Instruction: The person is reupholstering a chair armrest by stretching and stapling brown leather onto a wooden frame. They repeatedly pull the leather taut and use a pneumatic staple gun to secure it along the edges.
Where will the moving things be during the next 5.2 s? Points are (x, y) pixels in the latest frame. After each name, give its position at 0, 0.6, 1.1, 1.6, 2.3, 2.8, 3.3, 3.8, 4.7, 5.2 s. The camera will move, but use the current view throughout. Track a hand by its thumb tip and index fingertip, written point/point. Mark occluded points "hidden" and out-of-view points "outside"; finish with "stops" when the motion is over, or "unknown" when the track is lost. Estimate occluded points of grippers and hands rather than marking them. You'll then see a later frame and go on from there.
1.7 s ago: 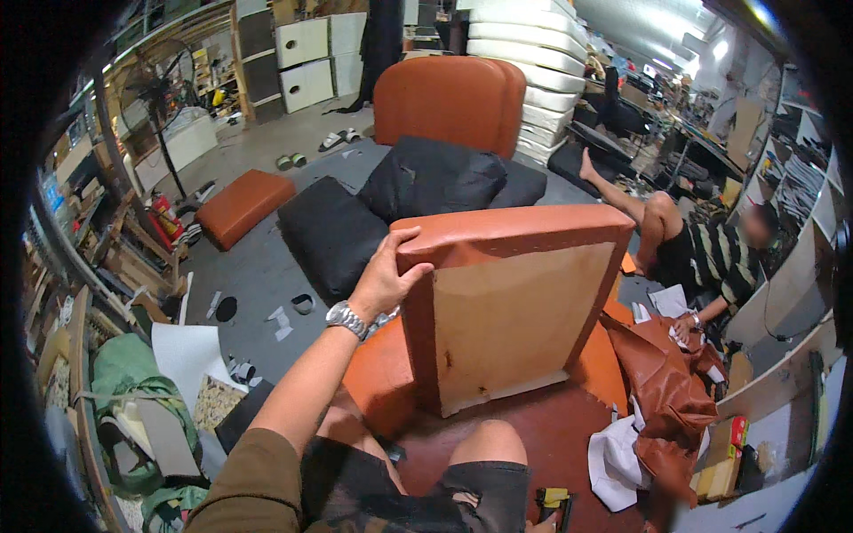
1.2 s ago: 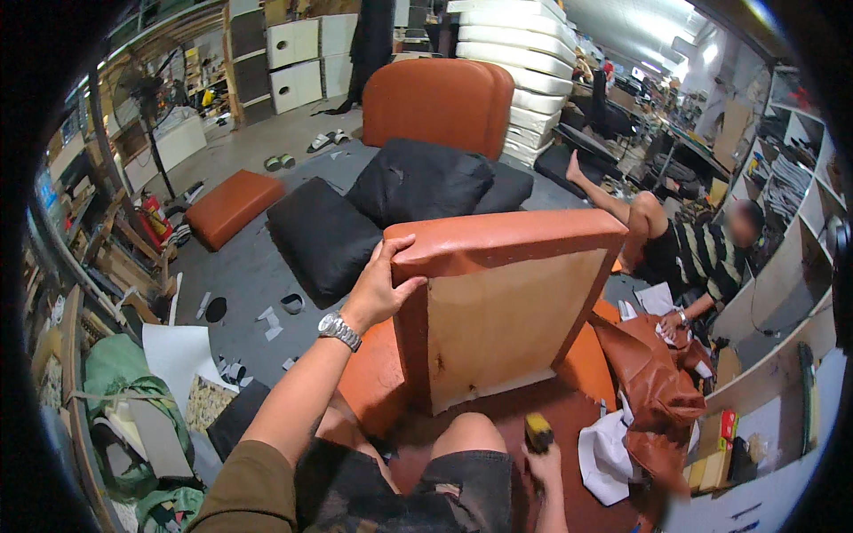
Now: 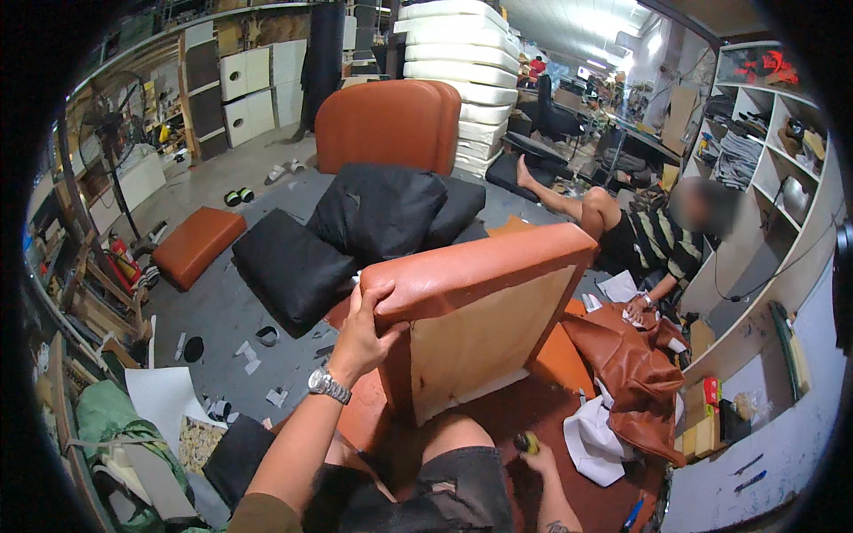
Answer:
brown leather upholstered wooden panel: (477, 317) (496, 309) (483, 298) (474, 306) (472, 318) (470, 295) (482, 308) (477, 314) (471, 326) (519, 364)
yellow and black pneumatic staple gun: (528, 444) (544, 483) (544, 483) (538, 486) (512, 390) (481, 337) (457, 352) (451, 362) hidden hidden
left hand: (405, 327)/(388, 284) (443, 271)/(414, 244) (427, 298)/(399, 242) (428, 304)/(404, 244) (437, 309)/(414, 248) (425, 315)/(414, 252) (415, 322)/(412, 260) (399, 329)/(405, 262) (420, 307)/(401, 269) (458, 424)/(442, 371)
right hand: (515, 451)/(522, 439) (448, 309)/(432, 317) (424, 300)/(413, 307) (529, 496)/(541, 493) (499, 414)/(511, 402) (452, 358)/(460, 347) (428, 368)/(437, 357) (422, 374)/(432, 364) (629, 482)/(635, 485) (534, 383)/(566, 348)

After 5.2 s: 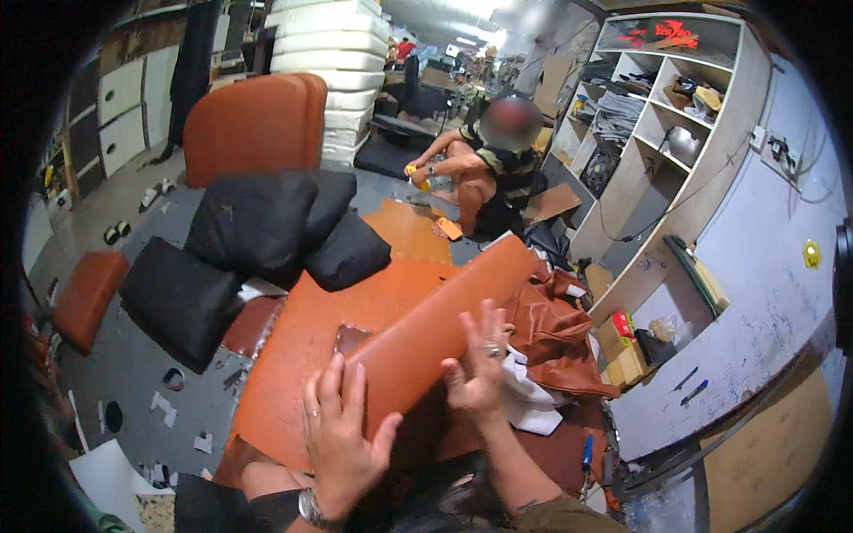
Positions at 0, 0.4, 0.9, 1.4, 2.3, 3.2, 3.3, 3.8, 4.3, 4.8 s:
brown leather upholstered wooden panel: (429, 344) (443, 379) (446, 362) (454, 361) (429, 344) (374, 325) (367, 327) (366, 350) (329, 306) (277, 309)
left hand: (388, 420)/(353, 371) (233, 389)/(289, 328) (442, 495)/(456, 422) (420, 429)/(375, 368) (386, 411)/(356, 372) (303, 266)/(275, 262) (281, 279)/(258, 290) (274, 391)/(258, 374) (339, 478)/(339, 476) (186, 445)/(197, 435)
right hand: (450, 359)/(471, 317) (505, 430)/(480, 401) (494, 420)/(469, 394) (445, 401)/(451, 362) (427, 296)/(430, 299) (472, 375)/(481, 362) (487, 368)/(487, 360) (516, 289)/(517, 294) (447, 184)/(431, 177) (419, 219)/(408, 199)

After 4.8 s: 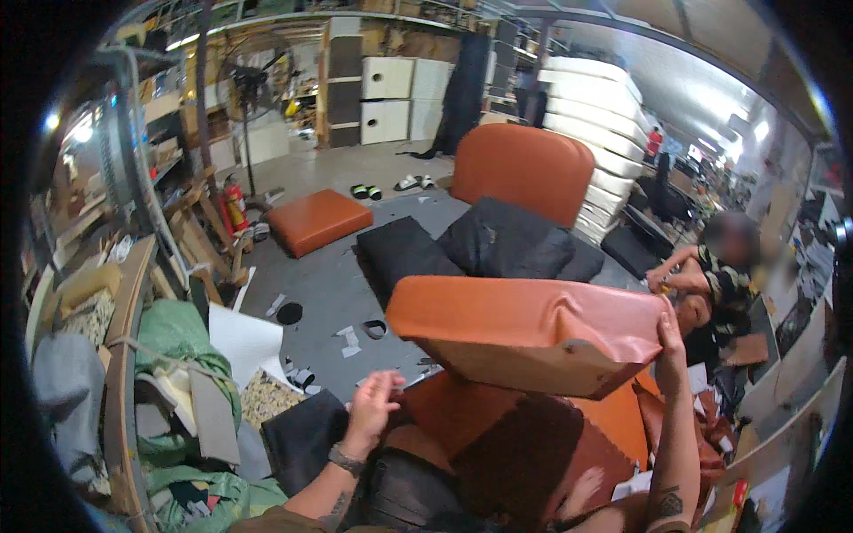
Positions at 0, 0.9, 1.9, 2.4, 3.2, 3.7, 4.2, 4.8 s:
brown leather upholstered wooden panel: (530, 330) (562, 435) (635, 443) (613, 410) (608, 384) (610, 383) (603, 384) (616, 386)
left hand: (387, 376)/(399, 375) (427, 328)/(443, 337) (611, 421)/(629, 413) (612, 387)/(612, 364) (612, 341)/(612, 339) (619, 338)/(616, 341) (624, 341)/(620, 343) (629, 343)/(624, 346)
right hand: (664, 316)/(659, 297) (664, 452)/(652, 440) (665, 460)/(672, 439) (644, 402)/(639, 378) (633, 354)/(627, 348) (646, 346)/(640, 340) (673, 357)/(668, 343) (709, 378)/(706, 368)

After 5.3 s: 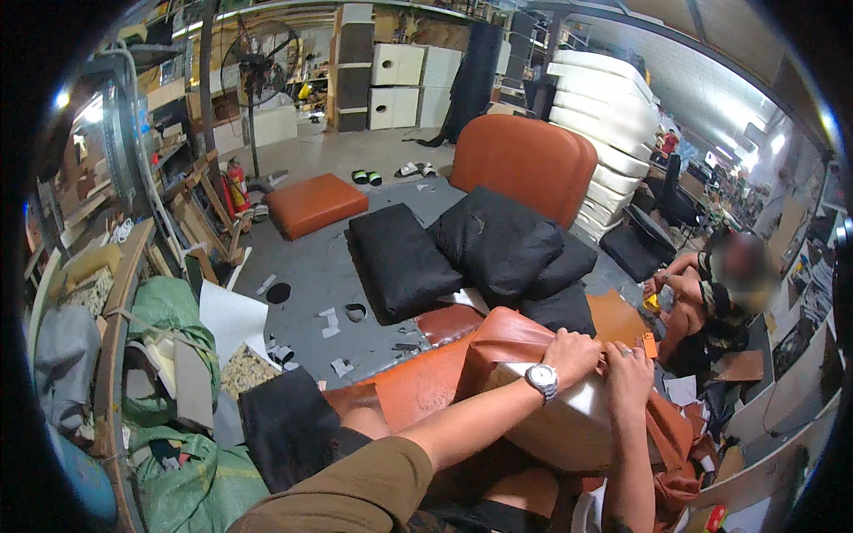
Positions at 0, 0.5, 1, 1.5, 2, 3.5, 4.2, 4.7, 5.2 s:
brown leather upholstered wooden panel: (560, 393) (546, 388) (567, 432) (568, 461) (561, 459) (578, 436) (586, 425) (583, 417) (574, 419)
left hand: (592, 353)/(587, 355) (550, 328)/(546, 326) (527, 379)/(540, 369) (504, 472)/(523, 467) (537, 460)/(532, 454) (523, 442)/(519, 448) (527, 428)/(528, 435) (541, 426)/(539, 431) (540, 434)/(537, 438)
right hand: (613, 363)/(613, 355) (605, 365)/(599, 353) (584, 408)/(583, 395) (568, 510)/(575, 491) (555, 488)/(577, 477) (625, 483)/(622, 475) (617, 475)/(604, 465) (614, 469)/(605, 457) (597, 463)/(593, 447)

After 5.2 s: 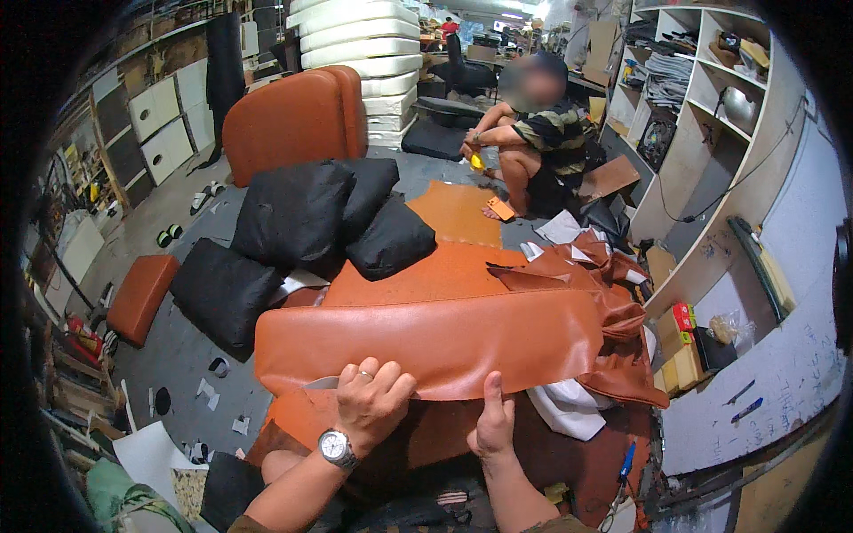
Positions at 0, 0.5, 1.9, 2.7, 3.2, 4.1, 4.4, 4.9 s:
brown leather upholstered wooden panel: (426, 346) (428, 343) (426, 328) (414, 316) (419, 305) (417, 294) stops
yellow and black pneumatic staple gun: (556, 494) (556, 494) (556, 494) hidden hidden (546, 481) (493, 382) (460, 340)
left hand: (400, 385)/(397, 392) (429, 420)/(412, 419) (425, 406)/(431, 403) (436, 329)/(400, 249) (417, 303)/(399, 230) (421, 284)/(403, 219) (419, 281)/(402, 217) (410, 289)/(398, 220)
right hand: (488, 374)/(475, 357) (461, 373)/(440, 361) (451, 362)/(432, 370) (463, 325)/(436, 340) (496, 399)/(503, 398) (532, 496)/(551, 484) (484, 401)/(495, 391) (441, 357)/(456, 349)

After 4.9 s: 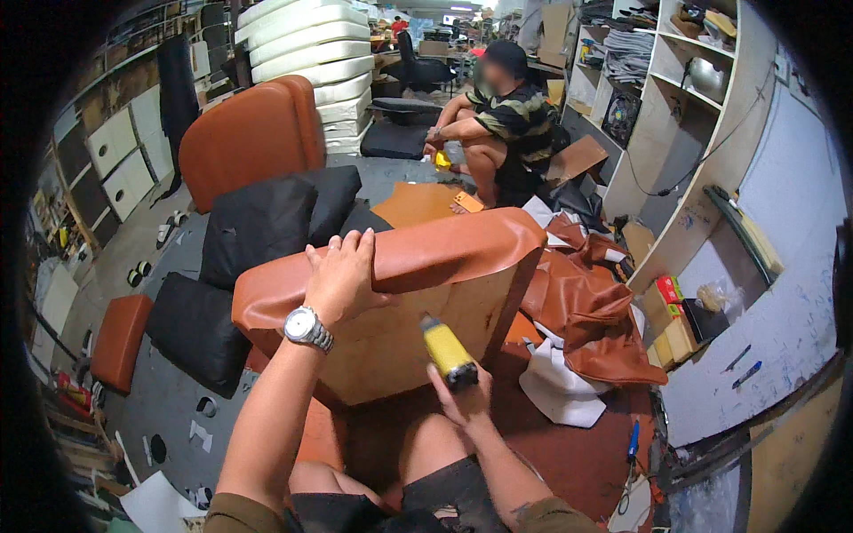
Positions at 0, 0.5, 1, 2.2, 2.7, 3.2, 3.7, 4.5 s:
brown leather upholstered wooden panel: (393, 304) (418, 326) (417, 353) (454, 384) (432, 379) (414, 384) (424, 388) (457, 360)
yellow and black pneumatic staple gun: (449, 354) (549, 489) stops
left hand: (388, 304)/(365, 232) (413, 358)/(382, 281) (382, 399)/(356, 314) (513, 395)/(508, 337) (591, 377)/(595, 332) (604, 386)/(601, 327) (597, 395)/(599, 327) (564, 380)/(571, 293)
right hand: (430, 371)/(444, 360) (547, 454)/(556, 449) (582, 364)/(557, 351) (519, 422)/(515, 399) (537, 432)/(536, 400) (582, 414)/(561, 419) (589, 424)/(569, 410) (546, 393)/(530, 386)

